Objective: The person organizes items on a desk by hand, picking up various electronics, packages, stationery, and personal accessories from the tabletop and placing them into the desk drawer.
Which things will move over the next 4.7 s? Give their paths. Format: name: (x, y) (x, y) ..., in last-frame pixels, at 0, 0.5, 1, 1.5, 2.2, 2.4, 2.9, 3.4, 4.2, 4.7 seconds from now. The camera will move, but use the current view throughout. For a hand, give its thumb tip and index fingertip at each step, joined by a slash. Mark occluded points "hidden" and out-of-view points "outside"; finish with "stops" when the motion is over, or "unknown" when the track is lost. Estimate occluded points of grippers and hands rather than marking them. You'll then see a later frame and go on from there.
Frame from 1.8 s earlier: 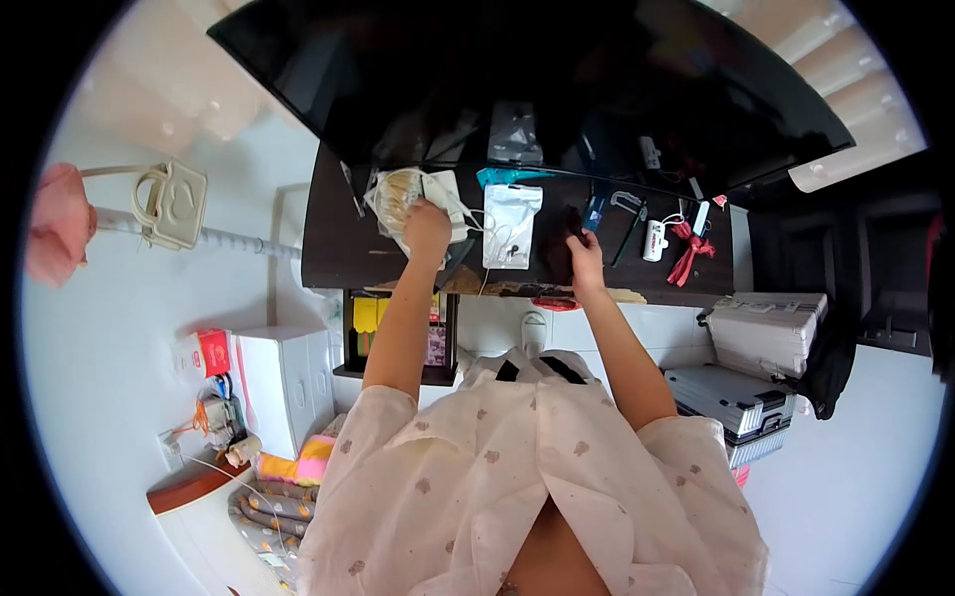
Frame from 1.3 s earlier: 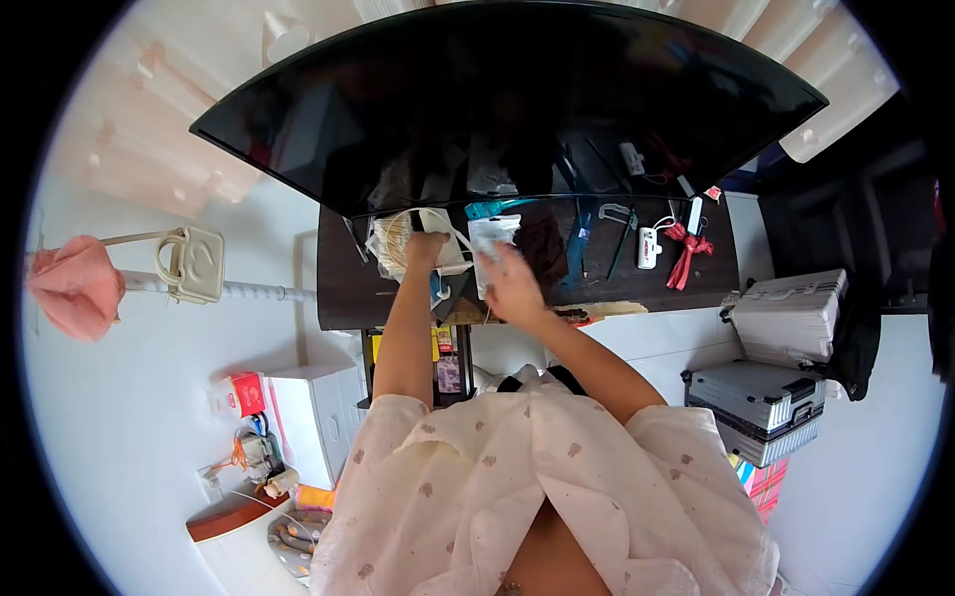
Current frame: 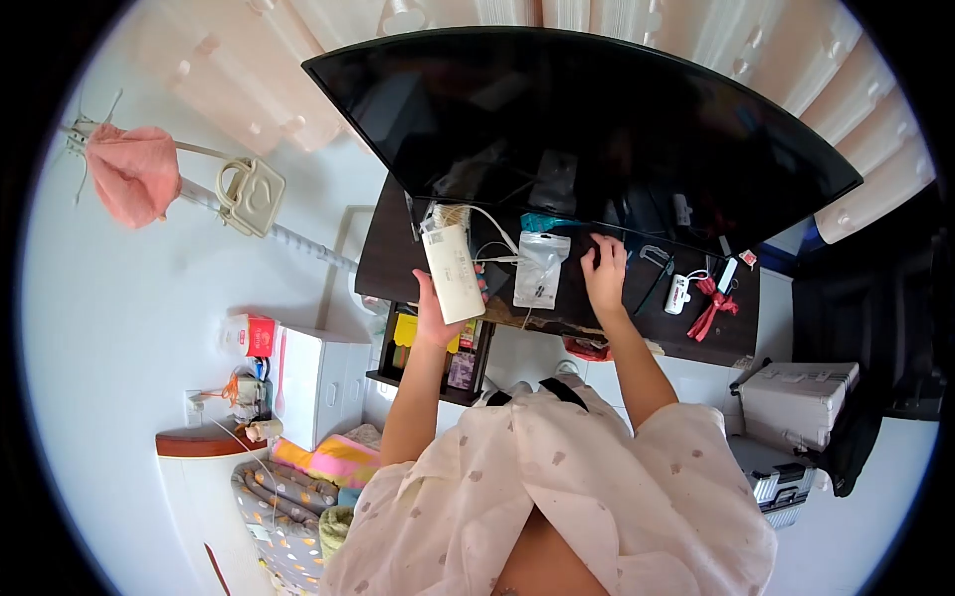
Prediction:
cream power bank: (452, 273) (519, 312) (471, 289) (495, 327) (431, 332) (443, 338) (449, 337) (450, 339) (412, 356) (414, 358)
dark brown cloth: (585, 271) (505, 255) (492, 314) (467, 292) (446, 298) (460, 266) (576, 281) (589, 278) stops
left hand: (409, 268)/(459, 253) (490, 282)/(516, 273) (450, 283)/(466, 269) (470, 286)/(498, 273) (413, 316)/(437, 294) (439, 329)/(444, 301) (441, 341)/(444, 307) (449, 346)/(444, 308) (409, 352)/(414, 356) (384, 363)/(383, 368)
right hand: (588, 252)/(592, 234) (500, 254)/(508, 242) (503, 335)/(496, 318) (457, 269)/(459, 257) (436, 284)/(439, 275) (453, 241)/(457, 239) (575, 243)/(583, 239) (543, 271)/(545, 257) (438, 363)/(438, 351) (436, 365)/(436, 352)

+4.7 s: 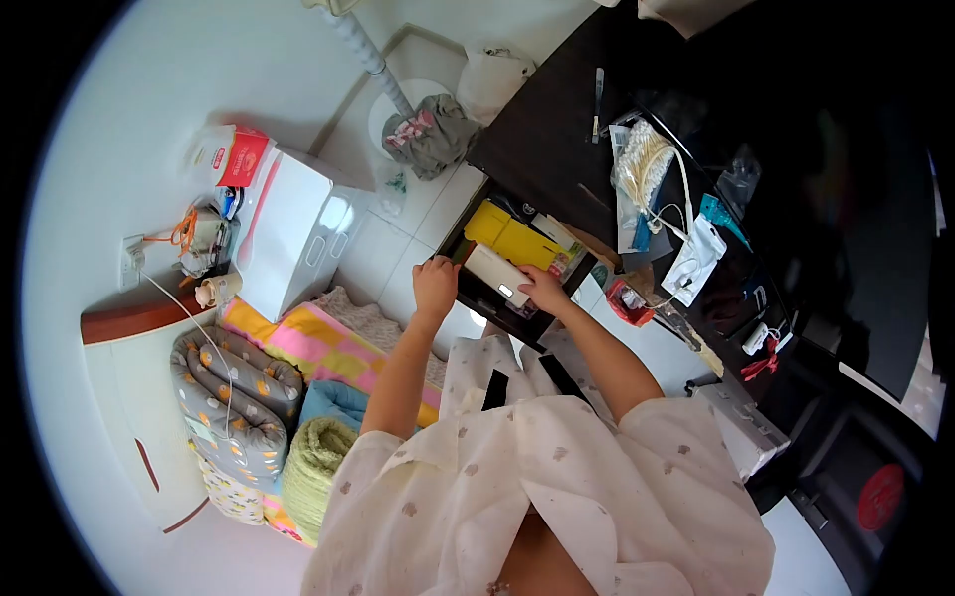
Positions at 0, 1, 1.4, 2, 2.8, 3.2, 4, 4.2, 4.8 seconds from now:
long blue plastic packet: (642, 231) (642, 231) (642, 231) (645, 237) (702, 262) (716, 266) (748, 278) (732, 273) (707, 290)
left hand: (455, 267)/(448, 271) (463, 271)/(477, 248) (469, 269)/(478, 240) (601, 203)/(596, 188) (615, 202)/(616, 192) (656, 259)/(660, 251) (770, 239)/(764, 238) (760, 256)/(755, 253) (746, 298)/(742, 304)
right hand: (515, 288)/(515, 269) (503, 284)/(517, 273) (502, 279)/(508, 274) (647, 250)/(664, 248) (722, 286)/(715, 289) (734, 316)/(728, 311) (737, 345)/(737, 335) (728, 348)/(724, 340) (747, 293)/(747, 304)

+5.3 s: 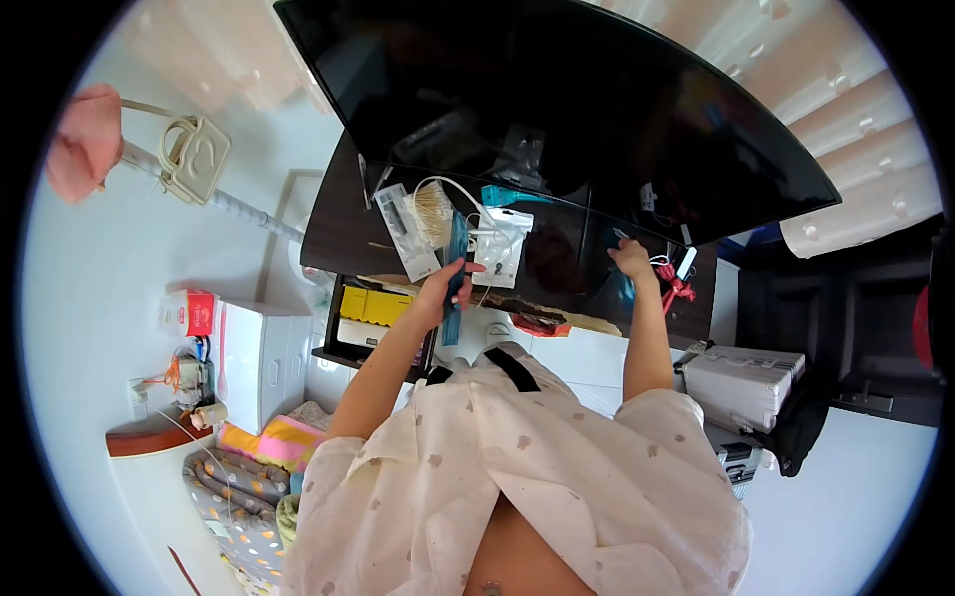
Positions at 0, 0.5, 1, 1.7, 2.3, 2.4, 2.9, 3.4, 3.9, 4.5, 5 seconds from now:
bag of cotton swabs: (430, 213) (430, 213) (430, 213) (430, 213) (430, 213) (430, 213) (430, 213) (430, 213) (432, 213) (390, 230) (367, 291)
long blue plastic packet: (454, 277) (431, 275) (429, 349) (410, 360) (393, 374) (394, 375) (401, 373) hidden hidden hidden hidden
long blue plastic packet: (621, 273) (437, 283) (399, 344) (386, 352) (376, 364) (376, 366) (382, 364) hidden hidden hidden hidden
left hand: (459, 260)/(480, 270) (435, 280)/(439, 271) (408, 352)/(405, 332) (359, 351)/(358, 348) (357, 360)/(350, 363) (356, 358)/(351, 360) (365, 359)/(359, 363) (372, 348)/(368, 348) (420, 230)/(408, 221) (374, 233)/(372, 237) (336, 284)/(355, 271)
right hand: (604, 250)/(617, 248) (438, 279)/(439, 279) (387, 345)/(393, 342) (402, 347)/(408, 348) (387, 367)/(391, 363) (386, 367)/(390, 364) (398, 370)/(397, 363) (396, 354)/(393, 349) (453, 232)/(451, 218) (465, 219)/(464, 209) (376, 299)/(382, 291)

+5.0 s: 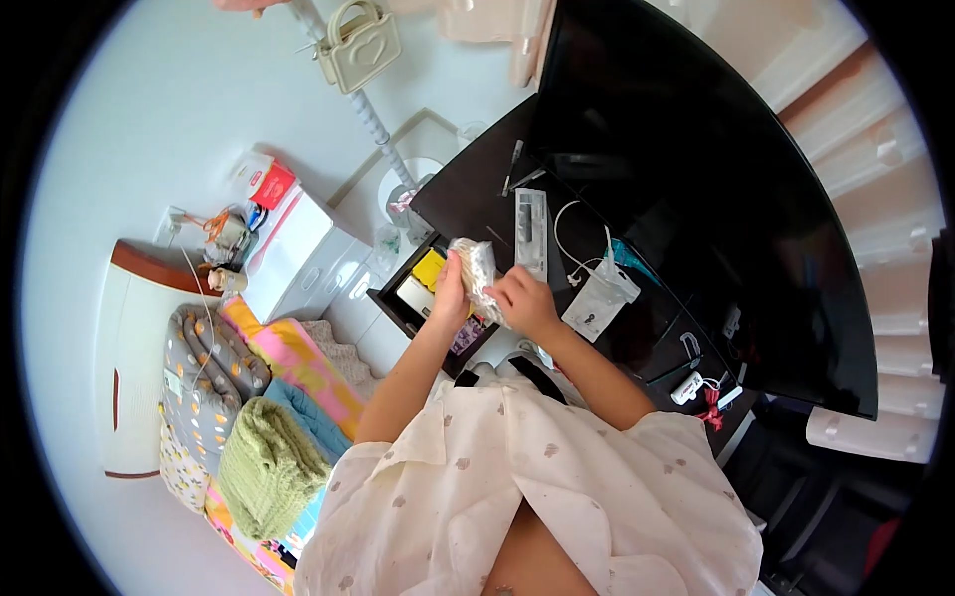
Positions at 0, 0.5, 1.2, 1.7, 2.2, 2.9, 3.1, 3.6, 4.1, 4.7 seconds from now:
bag of cotton swabs: (477, 277) (452, 291) (433, 328) (448, 295) (442, 275) stops
long white pen package: (531, 235) (531, 235) (531, 235) (531, 235) (531, 235) (538, 235) (535, 241) (518, 255) (478, 300) (457, 337)
flat dark gray pouch: (554, 270) (554, 270) (554, 270) (554, 270) (554, 270) (523, 251) (515, 258) (494, 274) (456, 269) (456, 308)
left hand: (448, 252)/(470, 250) (415, 280)/(454, 270) (414, 325)/(411, 320) (439, 298)/(435, 278) (440, 299)/(442, 271) (489, 259)/(490, 252) (521, 243)/(518, 240) (511, 248)/(508, 235) (464, 266)/(468, 257) (438, 328)/(444, 314)
right hand: (487, 292)/(496, 288) (460, 315)/(448, 282) (447, 336)/(444, 323) (443, 318)/(438, 298) (443, 311)/(444, 290) (526, 273)/(551, 251) (535, 274)/(547, 265) (525, 272)/(527, 267) (474, 296)/(472, 288) (459, 332)/(462, 335)

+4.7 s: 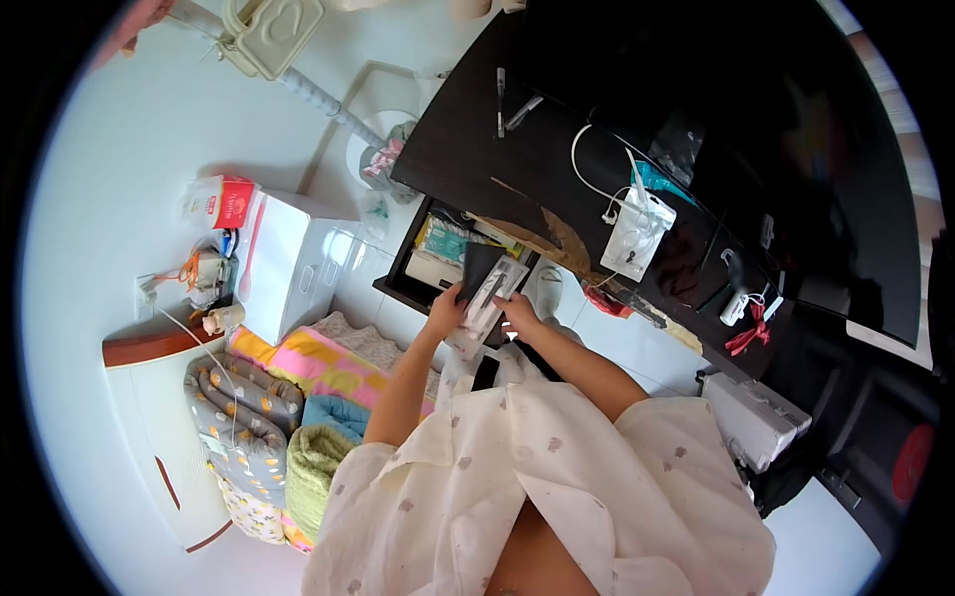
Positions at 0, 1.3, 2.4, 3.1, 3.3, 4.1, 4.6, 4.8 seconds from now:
long white pen package: (488, 305) (483, 247) stops
white neckband earphones: (600, 167) (600, 167) (600, 167) (600, 160) (595, 160) (436, 274) (438, 269) (442, 268)
white resealable pouch: (637, 234) (637, 234) (617, 244) (596, 261) (594, 279) hidden hidden hidden
left hand: (465, 301)/(466, 284) (471, 280)/(485, 257) (574, 279)/(574, 259) (553, 270)/(550, 270) (497, 254)/(511, 249) (452, 284)/(451, 277) (444, 298)/(457, 291) (469, 318)/(466, 312)
right hand: (488, 299)/(492, 299) (508, 228)/(508, 225) (613, 259)/(609, 261) (611, 200)/(616, 190) (609, 192)/(612, 182) (479, 321)/(477, 304) (473, 295)/(464, 280) (475, 301)/(468, 288)

